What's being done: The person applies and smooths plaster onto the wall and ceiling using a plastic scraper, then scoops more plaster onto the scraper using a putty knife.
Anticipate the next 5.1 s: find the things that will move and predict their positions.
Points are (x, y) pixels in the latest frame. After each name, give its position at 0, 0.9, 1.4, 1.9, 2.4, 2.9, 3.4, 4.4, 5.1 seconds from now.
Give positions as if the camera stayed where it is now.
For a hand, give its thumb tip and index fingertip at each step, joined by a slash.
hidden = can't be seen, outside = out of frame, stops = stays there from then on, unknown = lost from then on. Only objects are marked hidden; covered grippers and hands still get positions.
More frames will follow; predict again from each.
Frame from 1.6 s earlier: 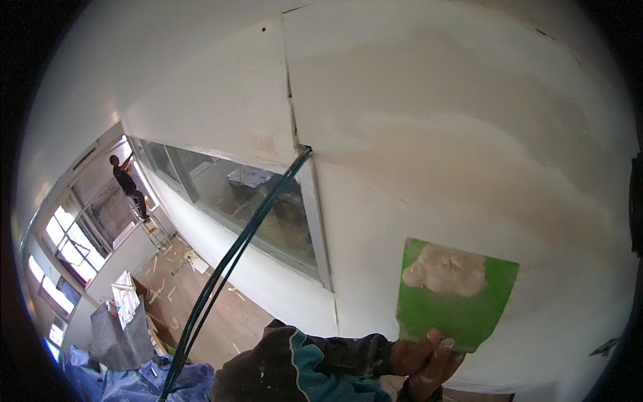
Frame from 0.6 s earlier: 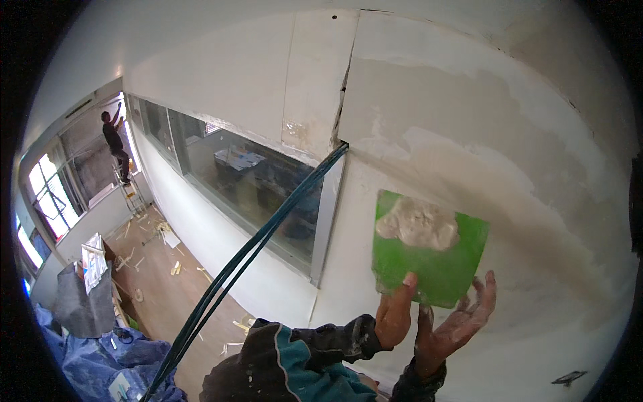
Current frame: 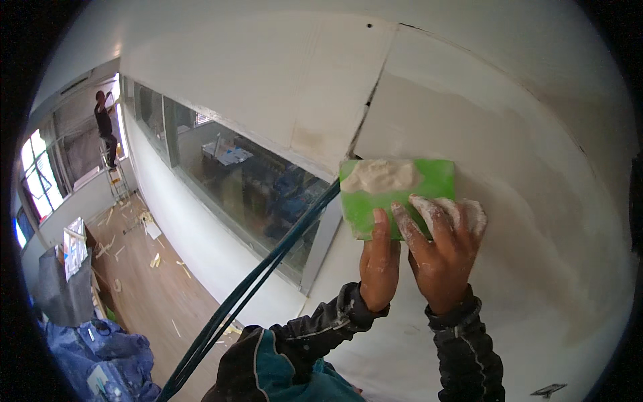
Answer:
green plastic scraper: (398, 196) (443, 289) (413, 278) (377, 216) (426, 147) (501, 217) (463, 192) (436, 171) (385, 168)
left hand: (395, 232)/(380, 205) (417, 322)/(429, 308) (401, 302)/(406, 290) (386, 238)/(380, 215) (447, 183)/(434, 146) (495, 244)/(510, 196) (461, 218)/(477, 170) (453, 193)/(462, 149) (383, 190)/(381, 138)
right hand: (411, 237)/(403, 215) (445, 315)/(450, 298) (460, 334)/(472, 311) (451, 332)/(455, 310) (460, 351)/(462, 332) (458, 355)/(455, 333) (451, 355)/(450, 338) (453, 351)/(454, 337) (451, 356)/(448, 335)

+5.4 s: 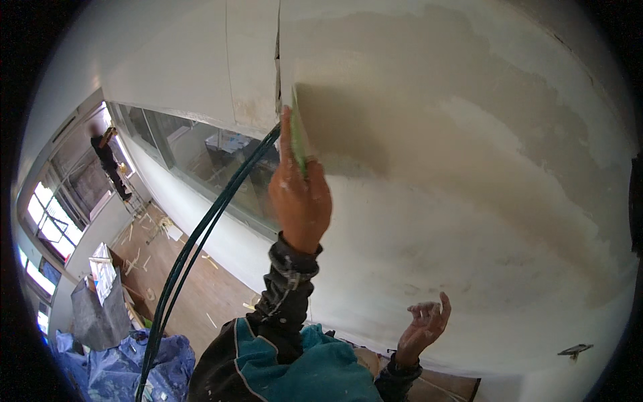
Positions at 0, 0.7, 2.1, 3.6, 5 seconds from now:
green plastic scraper: (298, 131) (477, 214) (280, 94) (475, 286) (550, 237)
left hand: (309, 162)/(282, 113) (478, 254)/(495, 196) (285, 123)/(264, 68) (444, 294)/(446, 275) (364, 241)/(328, 199)
right hand: (442, 317)/(444, 295) (449, 335)/(456, 316) (435, 316)/(439, 301) (441, 308)/(459, 288) (518, 276)/(561, 252)

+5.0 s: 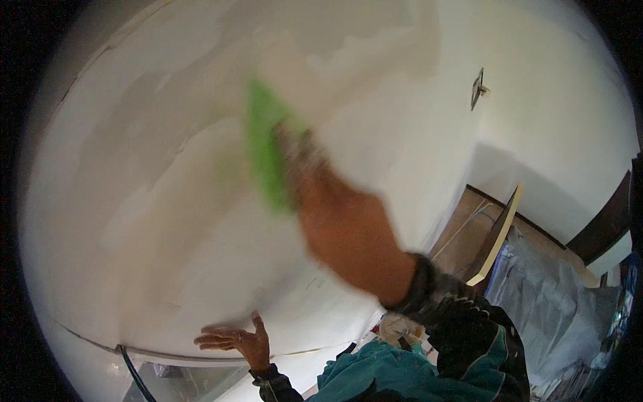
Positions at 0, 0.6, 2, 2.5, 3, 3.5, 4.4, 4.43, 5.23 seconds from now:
green plastic scraper: (275, 146) (234, 170) (193, 275) (225, 189) (292, 123) (188, 321) (284, 139) (271, 145) (212, 244)
left hand: (254, 313)/(203, 331) (258, 310)/(207, 329) (236, 324)/(209, 333) (223, 332)/(202, 334) (213, 344)/(194, 345) stops
right hand: (311, 201)/(299, 135) (262, 210)/(225, 153) (207, 309)/(168, 277) (243, 226)/(200, 208) (303, 175)/(288, 103) (211, 340)/(164, 317) (308, 192)/(284, 111) (295, 195)/(268, 114) (247, 282)/(184, 265)

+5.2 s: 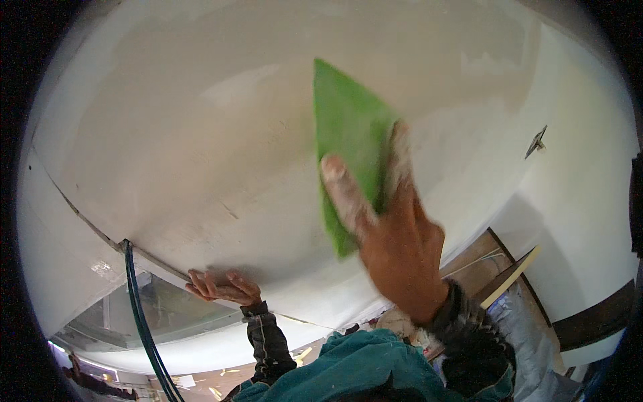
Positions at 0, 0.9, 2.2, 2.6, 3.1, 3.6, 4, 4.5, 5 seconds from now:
green plastic scraper: (352, 151) (357, 105) (366, 119) (186, 267) (320, 108) (189, 139) (158, 231) (380, 207) (320, 263)
right hand: (355, 208)/(316, 156) (353, 175)/(351, 88) (349, 173)/(369, 85) (194, 293)/(155, 251) (314, 175)/(319, 84) (163, 182)/(152, 116) (164, 289)/(134, 223) (416, 229)/(424, 200) (327, 304)/(334, 279)

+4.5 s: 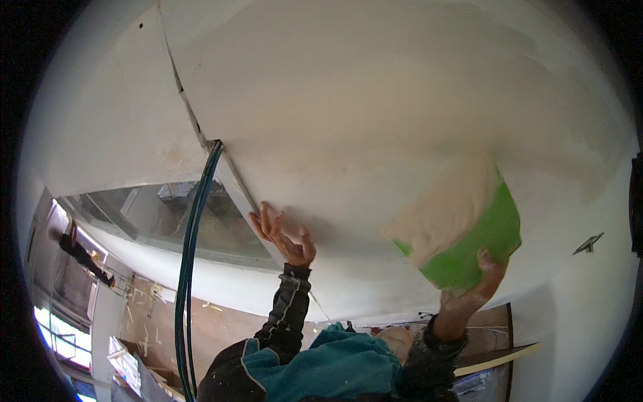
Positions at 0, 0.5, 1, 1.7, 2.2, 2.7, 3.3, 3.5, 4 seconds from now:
green plastic scraper: (458, 225) (381, 250) (293, 219) (221, 137) (321, 108) (487, 132) (445, 273) (445, 286) (479, 287)
left hand: (303, 229)/(284, 213) (375, 314)/(374, 276) (298, 261)/(294, 242) (235, 159)/(193, 103) (362, 133)/(316, 83) (507, 163)/(510, 106) (435, 294)/(437, 271) (431, 304)/(435, 287) (369, 258)/(366, 237)
right hand: (480, 256)/(492, 236) (369, 289)/(385, 270) (338, 280)/(339, 252) (353, 267)/(345, 259) (373, 263)/(363, 256) (406, 283)/(404, 270) (421, 329)/(435, 315) (418, 328)/(434, 314) (455, 318)/(476, 310)

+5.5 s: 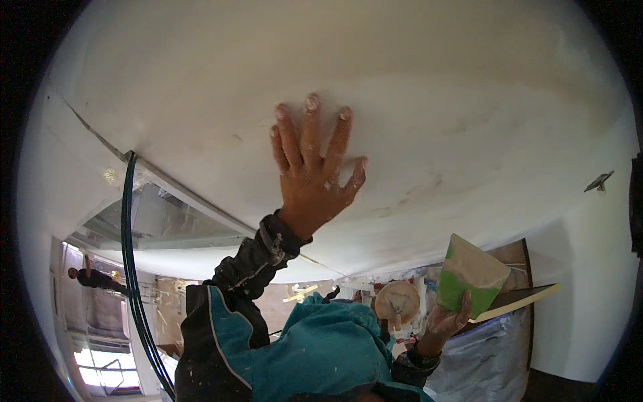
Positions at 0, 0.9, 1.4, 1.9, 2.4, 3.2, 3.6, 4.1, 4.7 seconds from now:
green plastic scraper: (471, 277) (462, 274) (449, 260) (486, 220) (260, 102) (139, 124) (191, 103) (391, 55) (338, 88)
left hand: (351, 156)/(340, 113) (238, 179)/(197, 161) (208, 210)/(208, 170) (243, 184)/(215, 166) (245, 179)/(219, 163) (254, 178)/(237, 162) (249, 182)/(236, 165) (239, 185)/(228, 167) (236, 186)/(223, 168)
right hand: (464, 296)/(470, 282) (458, 300)/(458, 282) (429, 273)/(432, 264) (443, 258)/(462, 248) (269, 202)/(272, 140) (161, 146)/(156, 147) (217, 139)/(210, 132) (432, 111)/(408, 95) (370, 137)/(317, 96)

